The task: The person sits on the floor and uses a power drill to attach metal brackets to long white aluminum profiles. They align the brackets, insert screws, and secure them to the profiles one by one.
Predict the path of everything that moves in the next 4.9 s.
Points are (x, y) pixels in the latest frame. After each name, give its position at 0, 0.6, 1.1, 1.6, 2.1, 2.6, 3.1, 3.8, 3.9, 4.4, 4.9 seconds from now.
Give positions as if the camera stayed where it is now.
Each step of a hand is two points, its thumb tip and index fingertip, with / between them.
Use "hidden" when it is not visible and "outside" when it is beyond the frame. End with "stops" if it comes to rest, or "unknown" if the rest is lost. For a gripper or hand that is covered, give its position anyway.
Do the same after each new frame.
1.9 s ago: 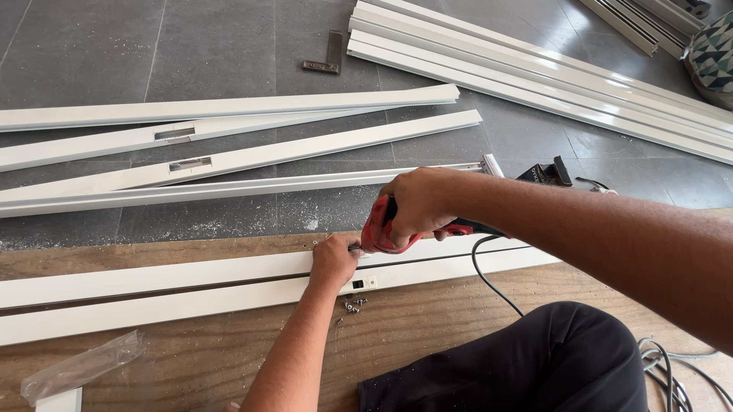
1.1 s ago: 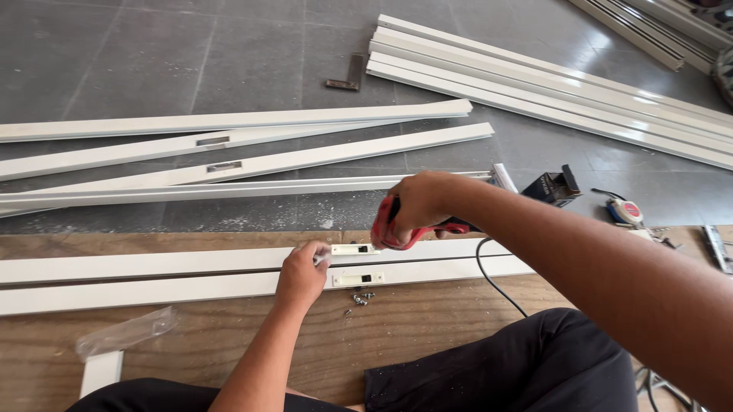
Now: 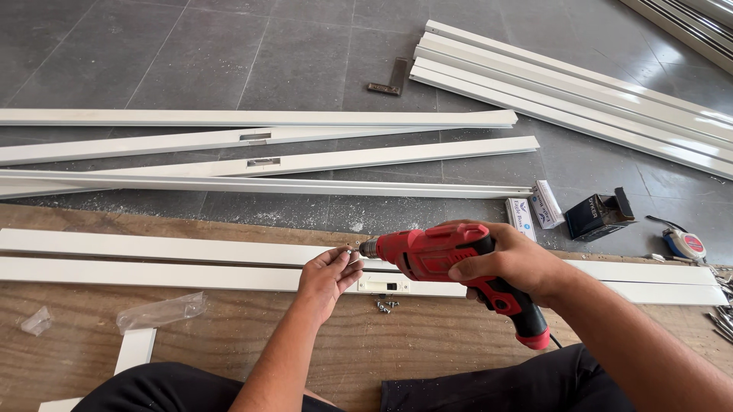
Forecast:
red power drill: (447, 254) (447, 247) (412, 222) (374, 220) (379, 223) (367, 221) (374, 221) (397, 227) (398, 226) (424, 219) (491, 258)
white aluminum profile with latch: (349, 257) (349, 257) (361, 250) (364, 250) (366, 252) (366, 252) (367, 249) (367, 252) (368, 250) (369, 246) (368, 254)
left hand: (345, 254)/(351, 251) (365, 257)/(370, 252) (350, 254)/(360, 244) (357, 248)/(363, 241) (357, 247)/(361, 242) (357, 248)/(361, 247) (357, 249)/(357, 241) (363, 252)/(358, 242) (365, 251)/(357, 244) (364, 245)/(358, 245) (368, 290)/(362, 286)
right hand: (449, 272)/(437, 237) (447, 265)/(436, 228) (397, 233)/(400, 213) (374, 233)/(376, 213) (388, 241)/(382, 209) (380, 243)/(375, 224) (371, 236)/(379, 223) (373, 228)/(391, 224) (372, 229)/(391, 225) (399, 213)/(407, 205) (518, 283)/(481, 242)

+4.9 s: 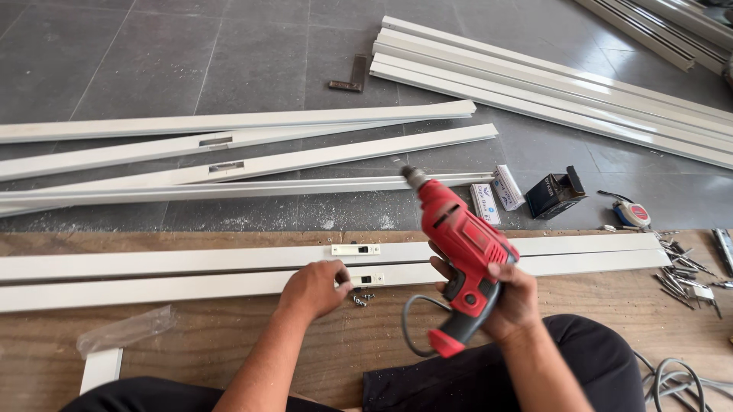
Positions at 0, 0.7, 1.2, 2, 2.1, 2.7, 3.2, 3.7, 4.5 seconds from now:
red power drill: (464, 246) (485, 260) (424, 289) (416, 284) (415, 287) (379, 280) (380, 278) (387, 245) (340, 214)
small metal screw: hidden hidden (322, 245) (323, 262) (324, 262) (315, 246) (326, 247) (344, 248) (334, 247)
left hand: (349, 288)/(343, 285) (366, 305)/(360, 298) (314, 246)/(317, 243) (316, 255)/(320, 254) (318, 255)/(322, 256) (307, 243)/(318, 240) (320, 242)/(326, 248) (338, 245)/(343, 247) (332, 253)/(341, 246)
right hand: (490, 269)/(454, 231) (478, 273)/(447, 246) (453, 292)/(418, 289) (451, 299)/(419, 298) (453, 302)/(420, 297) (429, 311)/(405, 285) (433, 314)/(411, 274) (449, 264)/(436, 248) (405, 228)/(404, 214)

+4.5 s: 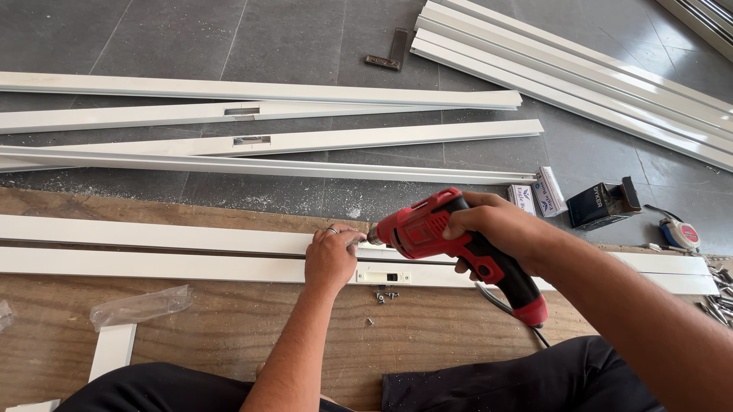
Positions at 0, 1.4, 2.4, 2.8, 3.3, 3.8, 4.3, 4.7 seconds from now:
red power drill: (441, 232) (382, 211) (574, 311) stops
white aluminum profile with latch: (366, 250) (366, 243) (383, 251) (384, 252) (378, 247) (380, 237) stops
white aluminum profile with latch: (373, 274) (373, 274) (384, 275) (384, 275) (379, 270) (378, 262) (383, 253) (387, 251)
left hand: (353, 246)/(362, 240) (353, 241)/(355, 235) (347, 291)/(346, 233) (339, 293)/(342, 235) (340, 284)/(341, 234) (341, 277)/(341, 244) (338, 257)/(334, 244) (344, 263)/(340, 221)
right hand: (446, 232)/(440, 215) (386, 230)/(383, 199) (558, 287)/(551, 301) (524, 272)/(530, 262) (442, 287)/(438, 239) (440, 249)/(443, 236) (436, 276)/(436, 230) (437, 266)/(435, 235)

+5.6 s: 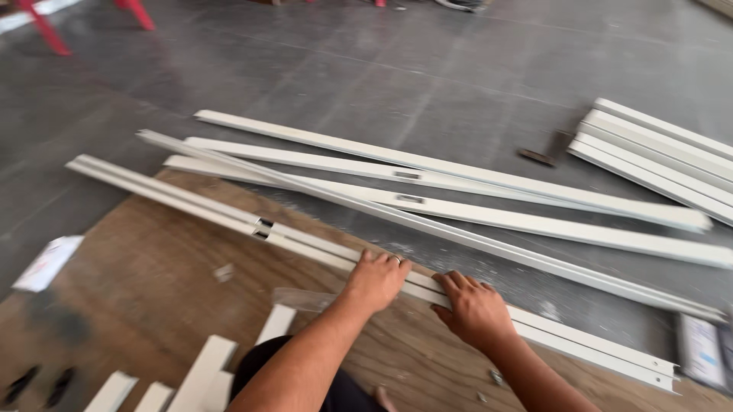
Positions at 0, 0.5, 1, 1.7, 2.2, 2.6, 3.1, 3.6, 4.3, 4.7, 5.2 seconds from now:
white aluminum profile with latch: (266, 223) (100, 214) outside (222, 251) stops
white aluminum profile with latch: (260, 235) (97, 225) outside (219, 263) stops
white slotted aluminum profile: (372, 209) (372, 209) (372, 209) (372, 209) (356, 201) (340, 230) (350, 207) (499, 26) (467, 308) (464, 318) (462, 330)
left hand: (390, 283)/(402, 262) (253, 252)/(255, 239) (236, 256)/(239, 247) (264, 257)/(274, 240) (343, 210)/(347, 215) (329, 218)/(328, 221) (347, 202)/(334, 194) outside (441, 320)/(441, 283) (433, 327)/(439, 292) (414, 267)/(405, 253)
right hand: (435, 310)/(443, 276) (417, 316)/(430, 293) (330, 263)/(335, 240) (492, 260)/(502, 235) (466, 225)/(477, 224) (438, 273)/(444, 248) (467, 266)/(474, 236) (571, 133)/(569, 95) (684, 348)/(692, 370) (495, 251)/(516, 234) (491, 224)/(485, 211)

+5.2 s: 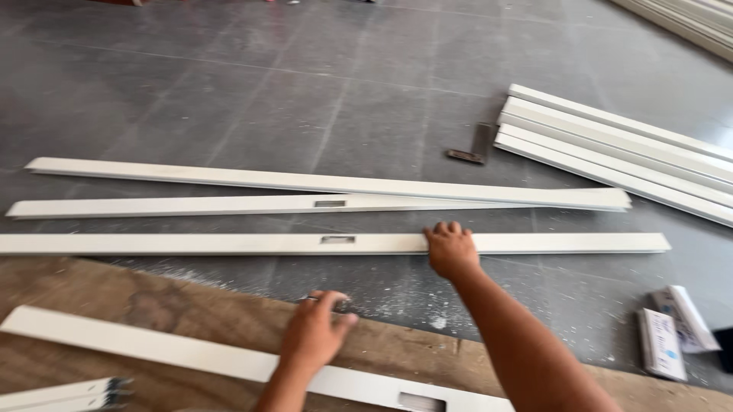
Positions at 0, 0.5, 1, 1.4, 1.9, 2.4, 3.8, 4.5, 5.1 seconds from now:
white slotted aluminum profile: (338, 244) (333, 270) (351, 255) stops
white slotted aluminum profile: (332, 183) (332, 183) (332, 183) (334, 178) (314, 201) (320, 203) (304, 193) (323, 151) hidden
left hand: (355, 319)/(344, 300) (326, 312)/(311, 289) (322, 306)/(304, 282) (298, 286)/(276, 272) (292, 283)/(273, 269) (291, 288)/(272, 276) (230, 170)/(278, 113) (260, 123)/(260, 122) unknown
right hand: (436, 243)/(428, 227) (441, 273)/(434, 255) (422, 242)/(430, 227) (425, 210)/(423, 171) (441, 224)/(447, 206) (450, 221)/(446, 202) (620, 292)/(653, 253) (609, 288)/(642, 250) (645, 298)/(667, 219)

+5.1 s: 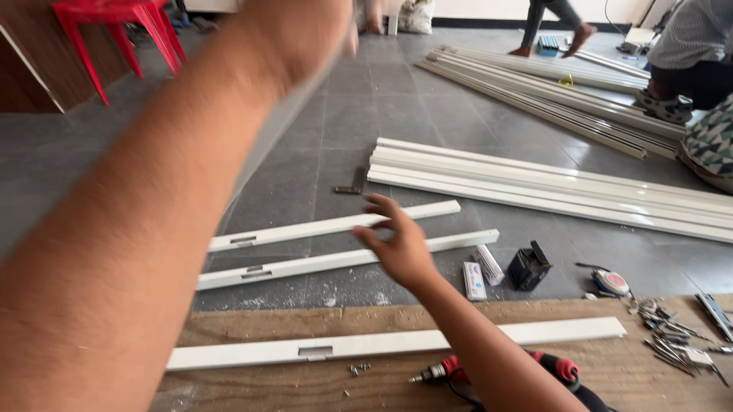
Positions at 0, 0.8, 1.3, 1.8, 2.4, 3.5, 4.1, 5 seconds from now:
white slotted aluminum profile: (315, 349) (315, 349) (328, 345) (335, 339) (333, 351) (342, 343) stops
white slotted aluminum profile: (292, 109) (354, 296) (337, 323) (342, 325) (344, 334) (351, 326) stops
small white Eagle Boss box: (474, 280) (474, 280) (474, 280) (474, 280) (475, 272) (360, 353) (359, 364) (359, 363)
left hand: outside/(387, 3) (340, 317)/(341, 287) (326, 358)/(321, 317) (329, 363)/(319, 322) (302, 335)/(300, 329) (371, 384)/(353, 352) (350, 374)/(341, 352) (366, 386)/(340, 356)
right hand: (354, 230)/(369, 195) (487, 287)/(484, 292) (419, 339)/(429, 302) (439, 351)/(428, 306) (472, 290)/(492, 276) (381, 365)/(379, 336) (388, 358)/(385, 346) (382, 364)/(387, 359)

